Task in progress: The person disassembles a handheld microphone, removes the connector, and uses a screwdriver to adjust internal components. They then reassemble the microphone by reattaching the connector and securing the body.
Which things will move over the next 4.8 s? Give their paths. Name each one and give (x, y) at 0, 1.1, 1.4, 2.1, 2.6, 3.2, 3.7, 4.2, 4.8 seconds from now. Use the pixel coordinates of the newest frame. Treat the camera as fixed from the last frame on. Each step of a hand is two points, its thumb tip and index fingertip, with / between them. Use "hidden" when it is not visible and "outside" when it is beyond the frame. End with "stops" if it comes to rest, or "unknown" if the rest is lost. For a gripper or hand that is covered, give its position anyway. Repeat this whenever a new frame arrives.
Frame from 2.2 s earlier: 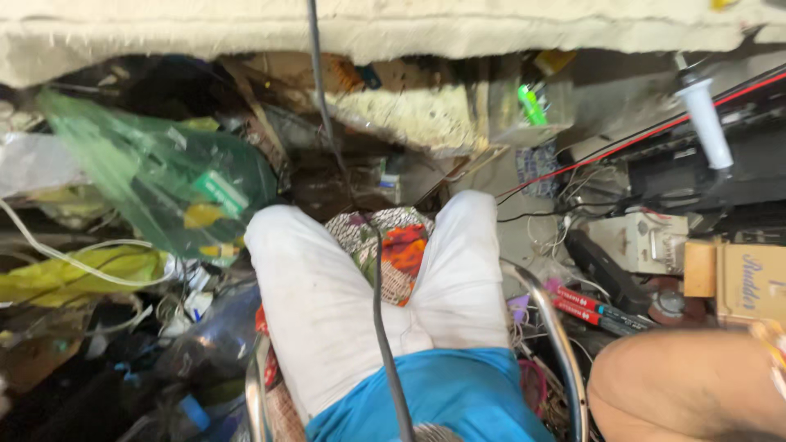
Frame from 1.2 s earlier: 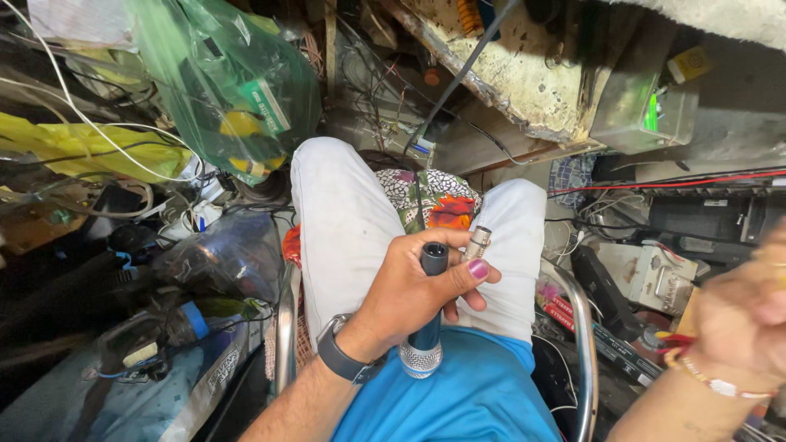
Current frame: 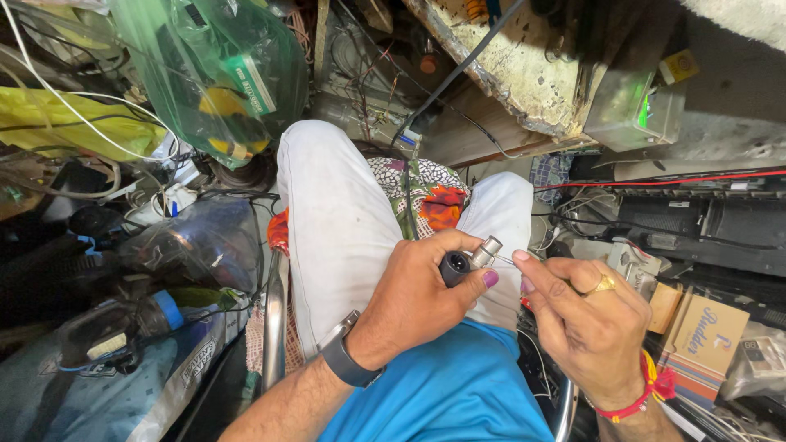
dark blue microphone with silver grille: (447, 277) (407, 285) (413, 281) (416, 288) (405, 294) (408, 292) (406, 293) (420, 281) (411, 291)
silver XLR connector on black cable: (485, 253) (452, 240) (458, 239) (468, 248) (459, 244) (464, 247) (459, 245) (453, 250) (448, 250)
small yellow-handled screwdriver: hidden hidden hidden (709, 109) (537, 288) (543, 290) (545, 295) (543, 299) (554, 301)
left hand: (490, 278)/(482, 256) (464, 264)/(455, 236) (468, 263)/(458, 234) (475, 274)/(473, 245) (464, 263)/(465, 244) (469, 267)/(467, 253) (465, 265)/(464, 241) (472, 275)/(469, 252) (472, 272)/(461, 258)
right hand: (532, 286)/(521, 255) (781, 147)/(763, 155) (775, 157)/(763, 161) (711, 125)/(731, 84) (504, 270)/(498, 249) (492, 270)/(487, 250) (491, 270)/(492, 251) (488, 288)/(500, 277) (493, 291)/(508, 285)

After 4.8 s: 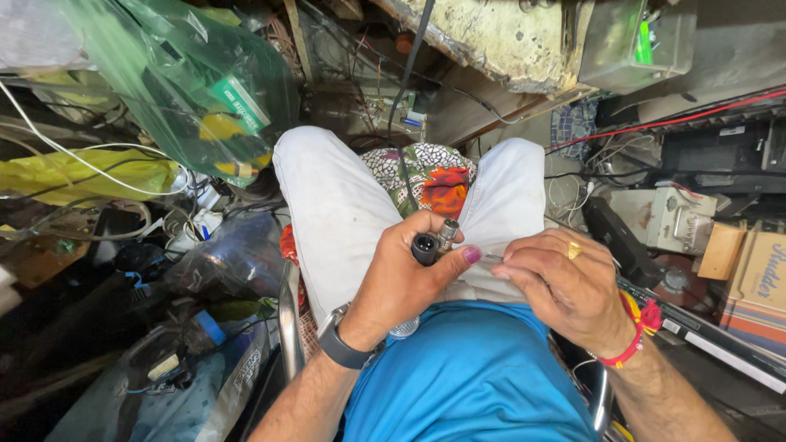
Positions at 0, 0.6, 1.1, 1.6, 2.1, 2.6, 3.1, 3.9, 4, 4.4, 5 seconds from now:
dark blue microphone with silver grille: (415, 280) (417, 281) (418, 279) (438, 269) (439, 276) (451, 271) (454, 270) (464, 278) (463, 277) (460, 280) (454, 277)
silver XLR connector on black cable: (447, 235) (456, 239) (451, 231) (466, 233) (471, 242) (476, 251) (474, 254) (488, 266) (487, 264) (481, 271) (473, 265)
small yellow-handled screwdriver: (559, 273) (541, 272) (541, 264) (537, 262) (537, 263) (536, 268) (536, 267) (542, 263) (541, 261) (532, 283) (550, 277)
left hand: (474, 253)/(461, 240) (474, 269)/(466, 249) (477, 252)/(465, 242) (478, 253)/(473, 237) (482, 264)/(477, 251) (481, 273)/(478, 258) (477, 275)/(478, 262) (490, 292)/(483, 277) (492, 290)/(482, 275) (481, 291)/(470, 280) (473, 287)/(461, 278)
right hand: (496, 270)/(509, 262) (503, 276)/(495, 267) (497, 259)/(507, 244) (493, 246)/(492, 230) (499, 255)/(492, 241) (496, 265)/(491, 254) (492, 268)/(493, 259) (504, 272)/(516, 266) (505, 267)/(515, 264) (503, 268)/(514, 264) (512, 267)/(512, 245)

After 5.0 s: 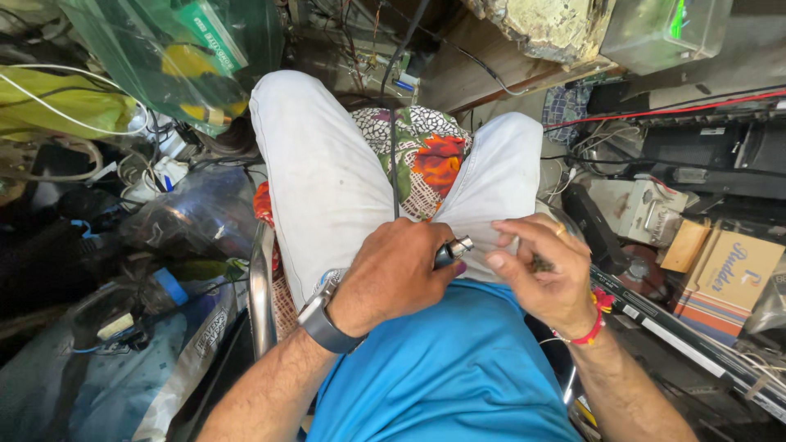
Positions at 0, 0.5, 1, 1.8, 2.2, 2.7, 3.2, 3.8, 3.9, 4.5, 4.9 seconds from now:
dark blue microphone with silver grille: (440, 258) (374, 277) (374, 263) (378, 212) (375, 222) (372, 223) (386, 247) (410, 234) (419, 238) (415, 291) (402, 276)
silver XLR connector on black cable: (461, 247) (462, 247) (454, 239) (409, 193) (405, 206) (403, 196) (417, 196) (463, 195) (473, 202) (495, 236) (488, 217)
small yellow-handled screwdriver: (537, 263) (508, 260) (498, 291) hidden hidden hidden hidden hidden hidden hidden hidden
left hand: (459, 269)/(446, 259) (437, 264)/(436, 261) (447, 257)/(444, 238) (421, 211)/(409, 185) (422, 220)/(407, 202) (426, 221)/(416, 196) (444, 218)/(431, 177) (445, 222)/(430, 188) (454, 233)/(445, 203) (445, 248)/(452, 272) (448, 252)/(453, 231)
right hand: (499, 251)/(501, 228) (479, 238)/(474, 233) (470, 242)/(452, 246) (417, 153)/(431, 161) (457, 119)/(460, 116) outside (666, 47)/outside (483, 221)/(473, 188) (499, 222)/(490, 191) (522, 237)/(506, 217) (515, 221)/(498, 199)

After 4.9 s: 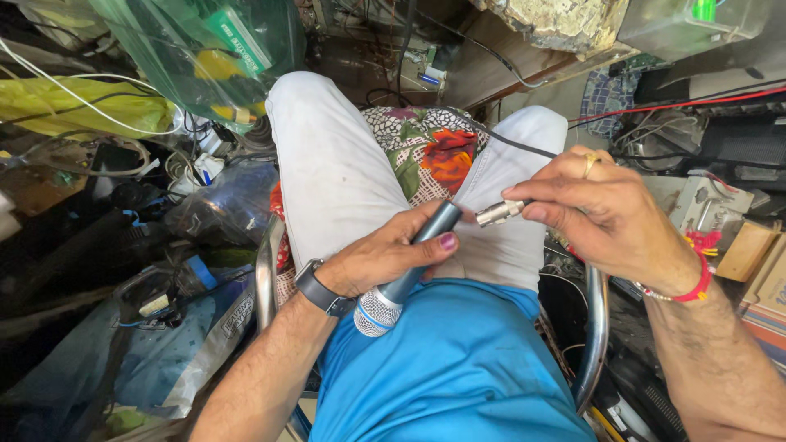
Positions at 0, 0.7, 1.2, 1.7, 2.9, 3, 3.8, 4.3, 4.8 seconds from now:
dark blue microphone with silver grille: (409, 270) (416, 283) (416, 287) (412, 289) (438, 137) (448, 130) (585, 312) (483, 214) (386, 93)
silver XLR connector on black cable: (499, 212) (496, 226) (500, 249) (492, 257) (498, 224) (492, 225) (569, 284) (529, 242) (498, 211)
left hand: (455, 248)/(465, 226) (451, 238)/(471, 254) (468, 252)/(462, 282) (468, 261)/(463, 287) (429, 181)/(374, 95) (475, 194)/(437, 108) (646, 430)/(725, 423) (571, 244)/(558, 154) (425, 121)/(401, 73)
right hand: (528, 217)/(509, 194) (520, 224)/(504, 207) (521, 256)/(506, 234) (509, 265)/(496, 246) (482, 228)/(476, 208) (477, 236)/(478, 205) (546, 190)/(526, 161) (520, 184)/(507, 164) (562, 187)/(515, 173)

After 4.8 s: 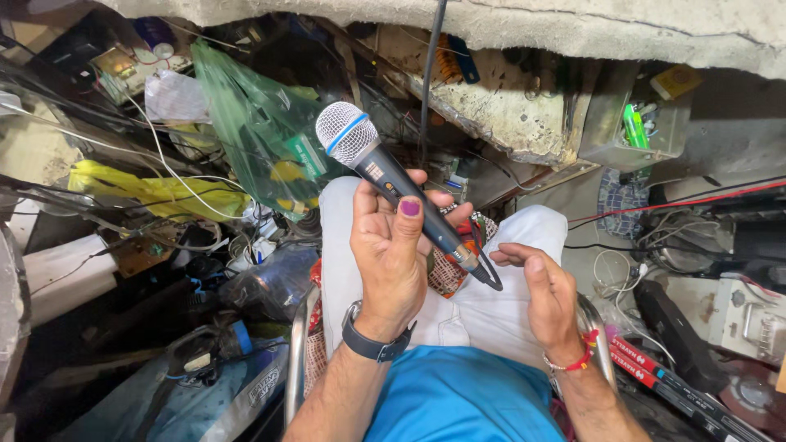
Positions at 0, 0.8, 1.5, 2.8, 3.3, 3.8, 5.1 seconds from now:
dark blue microphone with silver grille: (393, 184) (336, 204) (341, 221) (442, 332) (304, 211) (325, 203) (346, 177)
silver XLR connector on black cable: (465, 259) (435, 275) (429, 309) (434, 316) (424, 269) (428, 253) (427, 254)
left hand: (414, 200)/(404, 173) (359, 188)/(353, 186) (359, 226)/(362, 206) (525, 424)/(526, 400) (272, 222)/(313, 205) (296, 192)/(330, 189) (290, 163)/(358, 154)
right hand: (535, 255)/(504, 246) (446, 277)/(421, 285) (443, 321)/(414, 285) (473, 357)/(437, 250) (449, 290)/(430, 287) (455, 267)/(442, 285) (438, 269)/(419, 268)

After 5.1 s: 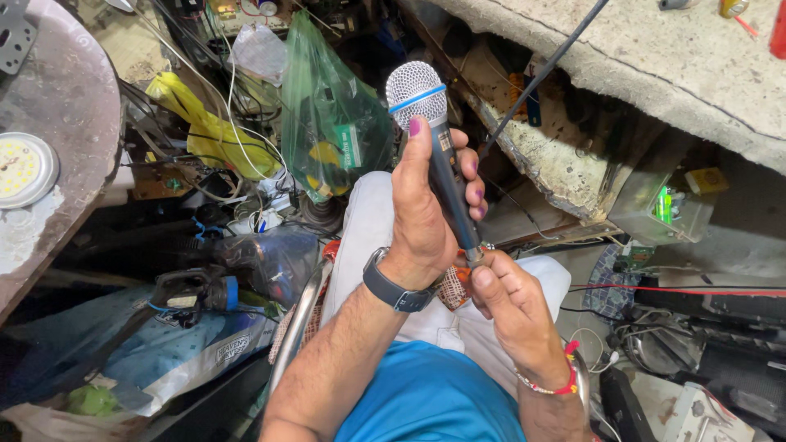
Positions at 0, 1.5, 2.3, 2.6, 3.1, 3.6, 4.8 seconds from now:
dark blue microphone with silver grille: (437, 160) hidden (429, 183) (420, 179) (442, 184) (510, 315) (510, 292)
silver XLR connector on black cable: (475, 257) hidden (506, 273) (481, 271) (497, 282) (504, 300) (506, 276)
left hand: (411, 125)/(461, 142) (503, 282)/(508, 283) (456, 188)/(466, 177) (414, 155)/(445, 167) (462, 179)/(474, 175) (576, 420)/(600, 402) (579, 383)/(596, 370)
right hand: (484, 272)/(460, 268) (497, 329)/(500, 304) (463, 308)/(486, 247) (469, 281)/(481, 254) (463, 322)/(493, 238) (515, 283)/(536, 223) (605, 277)/(533, 228)

